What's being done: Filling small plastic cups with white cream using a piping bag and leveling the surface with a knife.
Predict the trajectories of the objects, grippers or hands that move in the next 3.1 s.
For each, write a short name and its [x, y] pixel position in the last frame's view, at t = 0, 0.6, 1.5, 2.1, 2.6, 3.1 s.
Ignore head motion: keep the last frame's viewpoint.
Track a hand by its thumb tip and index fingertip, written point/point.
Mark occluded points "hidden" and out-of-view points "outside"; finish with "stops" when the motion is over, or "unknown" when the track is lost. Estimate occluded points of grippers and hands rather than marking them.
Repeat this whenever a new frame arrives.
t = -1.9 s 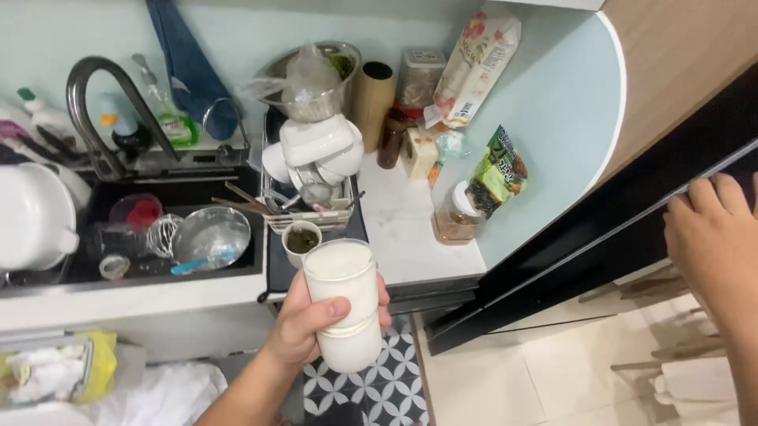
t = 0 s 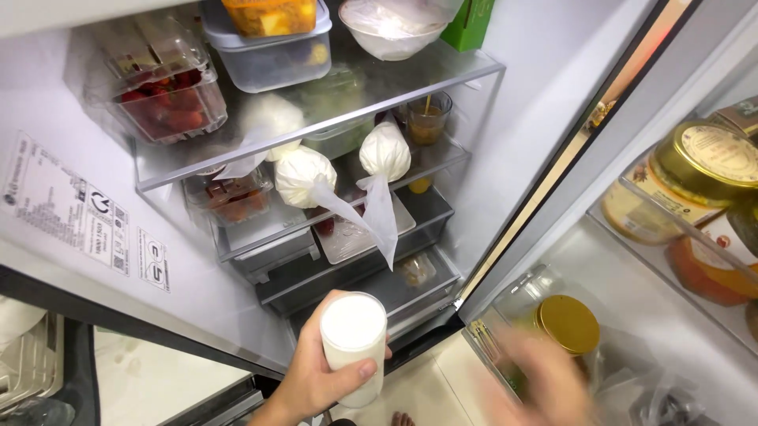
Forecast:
plastic cup of white cream: [353, 331] [270, 401] [308, 385] [287, 412] [281, 387] [410, 78]
plastic cup of white cream: [359, 386] hidden hidden hidden outside [428, 156]
clear empty plastic container: hidden outside [490, 90] [425, 27] outside outside
left hand: [374, 364]/[371, 314] [302, 417]/[285, 373] [331, 410]/[321, 363] outside/[299, 389] [313, 398]/[290, 354] [450, 104]/[404, 61]

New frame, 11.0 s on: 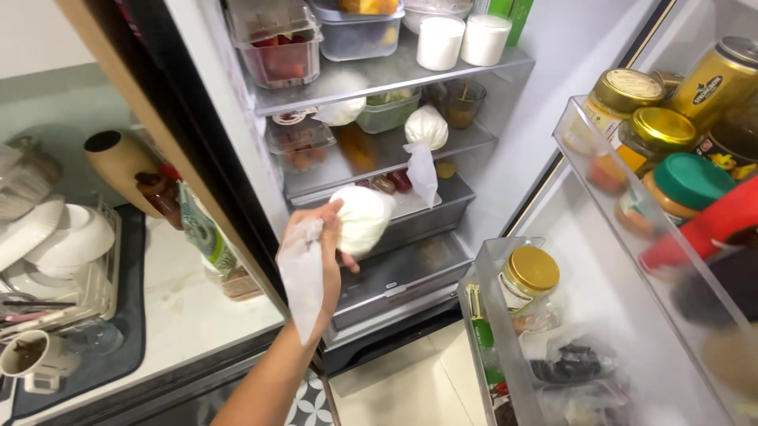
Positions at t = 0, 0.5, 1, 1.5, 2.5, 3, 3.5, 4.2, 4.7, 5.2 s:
piping bag of white cream: [358, 220] outside outside hidden hidden outside outside outside outside outside
left hand: [329, 216]/[338, 218] outside outside outside outside outside outside outside outside outside

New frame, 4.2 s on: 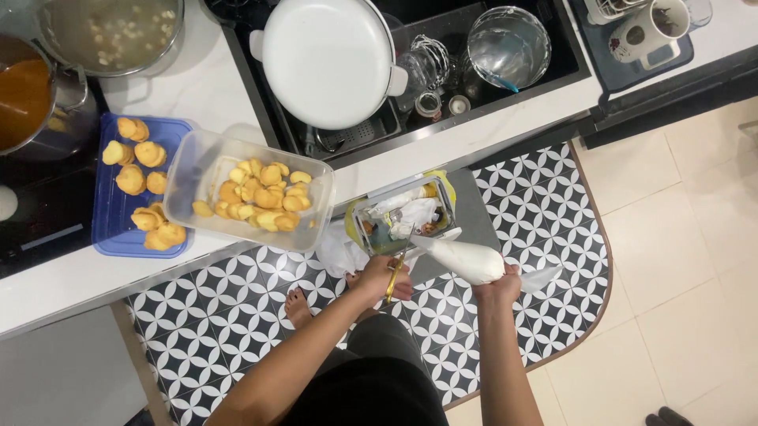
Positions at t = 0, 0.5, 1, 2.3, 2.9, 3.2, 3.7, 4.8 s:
piping bag of white cream: [469, 260] [497, 247] [245, 298] outside outside outside outside outside
yellow-handled scissors: [396, 272] [336, 305] [1, 264] outside stops
left hand: [408, 276]/[408, 271] [363, 305]/[351, 296] [68, 277]/[30, 260] outside unknown
right hand: [517, 266]/[507, 264] [562, 248]/[540, 241] [280, 268]/[280, 288] outside outside outside outside outside

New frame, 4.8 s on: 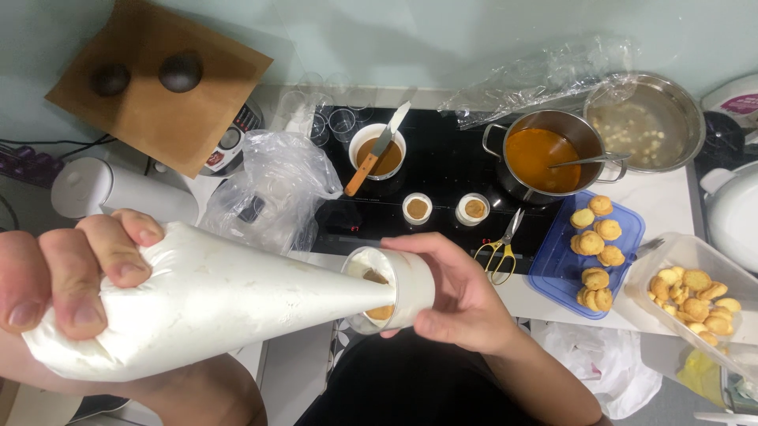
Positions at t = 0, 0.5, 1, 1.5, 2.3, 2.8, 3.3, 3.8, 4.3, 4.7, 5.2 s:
piping bag of white cream: [201, 298] [200, 303] [198, 305] [198, 308] [209, 312] [207, 321] [194, 331] [203, 325] [219, 341] [234, 331] [213, 324]
plastic cup with cream and biscuit: [387, 290] [386, 297] [387, 298] [386, 298] [394, 305] [398, 313] [392, 320] [394, 315] [401, 293] [400, 286] [402, 275]
left hand: [124, 346]/[165, 362] [118, 367]/[160, 379] [110, 360]/[151, 371] [109, 352]/[148, 361] [1, 303]/[69, 313] outside/[31, 357] outside/[46, 374] outside/[46, 371] outside/[74, 404] outside/[84, 410] outside/[59, 378]
right hand: [419, 317]/[389, 244] [417, 319]/[374, 247] [425, 307]/[378, 250] [431, 293]/[381, 256] [431, 260]/[370, 288] [428, 261]/[375, 311] [443, 313]/[382, 276] [441, 309]/[381, 270] [439, 291]/[386, 254] [436, 278]/[385, 247] [438, 268]/[391, 240]

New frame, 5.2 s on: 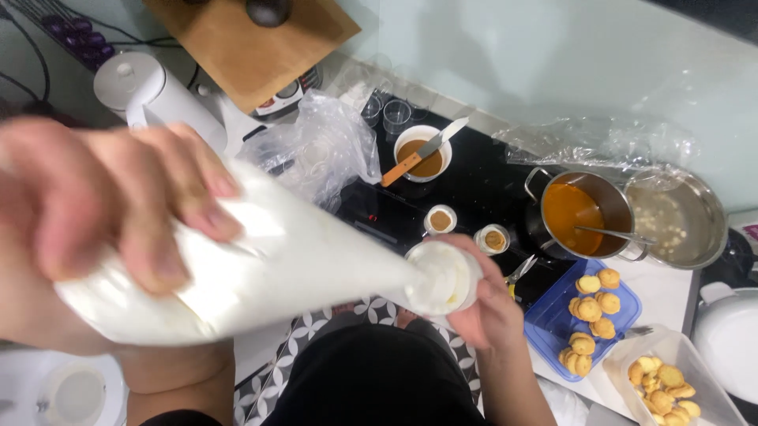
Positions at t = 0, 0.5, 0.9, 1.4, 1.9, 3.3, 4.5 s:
piping bag of white cream: [261, 260] [335, 258] [368, 249] [395, 238] stops
plastic cup with cream and biscuit: [441, 277] [494, 263] [517, 277] [533, 277] [510, 254] [517, 250] [522, 246]
wooden-handled palette knife: [425, 150] [425, 150] [425, 150] [446, 133] [496, 254] [477, 301] [475, 265]
left hand: [11, 184]/[132, 261] [375, 241]/[366, 224] [403, 214]/[390, 202] [433, 158]/[429, 152] [416, 275]/[471, 246] [402, 319]/[450, 290] [403, 289]/[446, 260]
right hand: [485, 282]/[436, 240] [485, 298]/[493, 237] [502, 300]/[520, 248] [496, 289]/[531, 241] [472, 278]/[510, 225] [474, 253]/[535, 223] [479, 255]/[549, 216]

